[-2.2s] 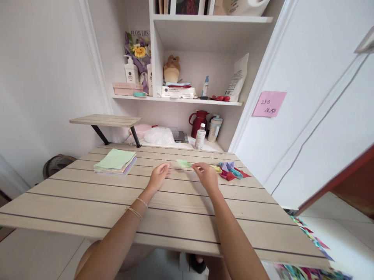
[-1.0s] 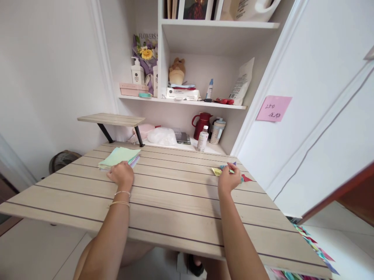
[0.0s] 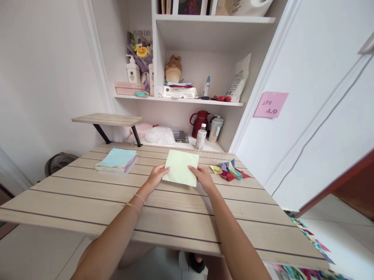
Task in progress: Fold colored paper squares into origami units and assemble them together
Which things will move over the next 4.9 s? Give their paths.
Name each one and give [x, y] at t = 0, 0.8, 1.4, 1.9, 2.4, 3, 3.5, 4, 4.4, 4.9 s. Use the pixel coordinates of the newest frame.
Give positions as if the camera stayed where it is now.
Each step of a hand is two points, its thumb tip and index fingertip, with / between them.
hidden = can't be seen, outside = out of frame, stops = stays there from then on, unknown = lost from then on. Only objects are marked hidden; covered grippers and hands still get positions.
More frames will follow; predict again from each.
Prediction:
light green paper square: [181, 167] [171, 163] [176, 171] [180, 167] [180, 165] [173, 172] [176, 170] [176, 169] [176, 171] [177, 174]
left hand: [170, 170]/[172, 168] [164, 164]/[163, 158] [172, 172]/[174, 166] [175, 174]/[176, 164] [177, 176]/[176, 176] [173, 171]/[175, 165] [176, 177]/[177, 166] [175, 174]/[175, 165] [176, 175]/[177, 172] [180, 182]/[180, 173]
right hand: [191, 168]/[188, 168] [183, 180]/[177, 169] [183, 177]/[179, 171] [181, 175]/[183, 174] [186, 169]/[186, 172] [181, 177]/[179, 178] [181, 177]/[182, 174] [184, 173]/[183, 171] [181, 174]/[181, 174] [179, 176]/[178, 170]

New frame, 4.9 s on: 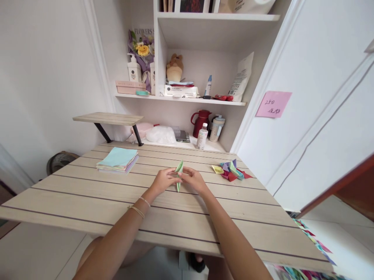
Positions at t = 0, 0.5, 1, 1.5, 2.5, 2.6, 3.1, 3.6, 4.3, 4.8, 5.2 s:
left hand: [181, 182]/[181, 172] [181, 182]/[180, 172] [181, 182]/[181, 173] [180, 180]/[181, 172] [176, 177]/[180, 169] [176, 177]/[181, 170] [177, 178]/[178, 171] [176, 176]/[176, 170] [175, 173]/[175, 173] stops
right hand: [181, 175]/[179, 170] [181, 175]/[178, 169] [181, 177]/[178, 170] [182, 177]/[177, 170] [183, 178]/[179, 167] [184, 176]/[182, 168] [185, 178]/[183, 170] [189, 175]/[184, 169] [190, 171]/[190, 168] [185, 177]/[182, 172] [184, 178]/[181, 173]

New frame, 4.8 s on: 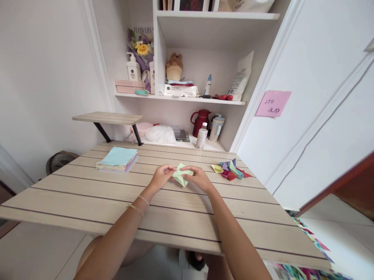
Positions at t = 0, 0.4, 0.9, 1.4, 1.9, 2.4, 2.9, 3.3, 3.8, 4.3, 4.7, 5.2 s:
left hand: [176, 171]/[176, 171] [176, 172]/[176, 170] [178, 174]/[175, 171] [179, 177]/[178, 169] [178, 174]/[178, 173] [178, 176]/[178, 174] [178, 178]/[178, 175] [179, 181]/[181, 180] [177, 173]/[177, 171] [176, 176]/[175, 166] [175, 172]/[175, 169] [176, 171]/[176, 169]
right hand: [185, 176]/[182, 172] [184, 178]/[181, 172] [184, 174]/[185, 172] [183, 177]/[181, 167] [183, 173]/[181, 174] [184, 173]/[184, 179] [185, 173]/[183, 181] [186, 179]/[182, 176] [185, 174]/[180, 172] [184, 184]/[179, 177] [183, 175]/[180, 170] [182, 177]/[179, 170]

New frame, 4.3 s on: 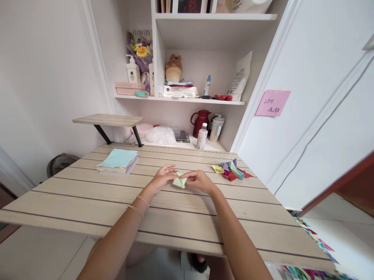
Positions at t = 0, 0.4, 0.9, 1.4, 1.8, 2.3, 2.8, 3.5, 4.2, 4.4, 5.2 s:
light green paper square: [179, 181] [181, 173] [179, 172] [179, 175] [179, 177] [178, 179] [179, 165] [178, 173] stops
right hand: [185, 185]/[179, 178] [184, 176]/[181, 171] [182, 178]/[180, 171] [185, 171]/[182, 171] [184, 172]/[179, 172] [183, 173]/[183, 166] [180, 172]/[181, 176] [184, 171]/[182, 172] [184, 171]/[182, 172] [184, 171]/[181, 167] [182, 175]/[180, 170]

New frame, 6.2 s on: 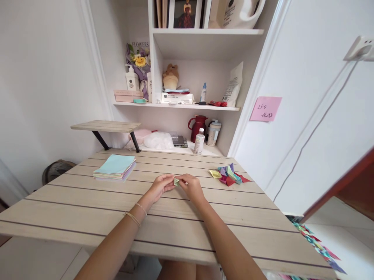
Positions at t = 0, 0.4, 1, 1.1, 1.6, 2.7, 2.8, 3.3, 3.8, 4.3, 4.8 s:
light green paper square: [176, 182] [175, 180] [174, 184] [175, 184] [174, 184] [174, 179] [172, 177] [174, 178] [173, 173] [216, 164] [217, 166]
left hand: [174, 179]/[175, 178] [177, 185]/[175, 178] [176, 184]/[177, 183] [176, 184]/[178, 184] [175, 181]/[175, 183] [176, 182]/[175, 178] [175, 180]/[173, 177] [174, 179]/[174, 178] [172, 175]/[171, 171] [136, 170]/[129, 163] [128, 172]/[126, 173]
right hand: [180, 182]/[174, 180] [179, 182]/[175, 175] [179, 183]/[176, 181] [179, 183]/[176, 182] [179, 182]/[178, 184] [179, 180]/[177, 180] [178, 179]/[176, 175] [176, 183]/[176, 181] [184, 178]/[180, 175] [221, 169]/[220, 167] [213, 170]/[211, 166]

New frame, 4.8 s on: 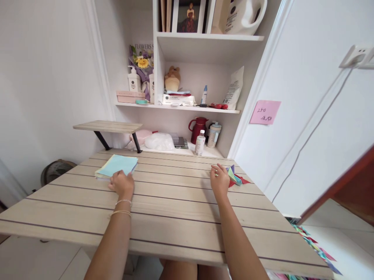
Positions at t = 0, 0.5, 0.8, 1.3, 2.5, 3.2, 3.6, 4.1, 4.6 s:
light blue paper square: [119, 165] [155, 155] [187, 171] [179, 177] [179, 170] [179, 171] [180, 172] [180, 169] [180, 173]
left hand: [130, 173]/[127, 174] [157, 171]/[159, 169] [180, 187]/[181, 179] [175, 182]/[170, 165] [178, 179]/[177, 176] [177, 177]/[179, 178] [179, 182]/[177, 169] [178, 179]/[178, 173] [178, 178]/[178, 178]
right hand: [214, 171]/[212, 167] [183, 185]/[187, 165] [186, 182]/[184, 170] [186, 187]/[184, 178] [184, 185]/[180, 176] [184, 180]/[183, 178] [184, 183]/[181, 174] [185, 177]/[186, 178] [185, 177]/[184, 178]

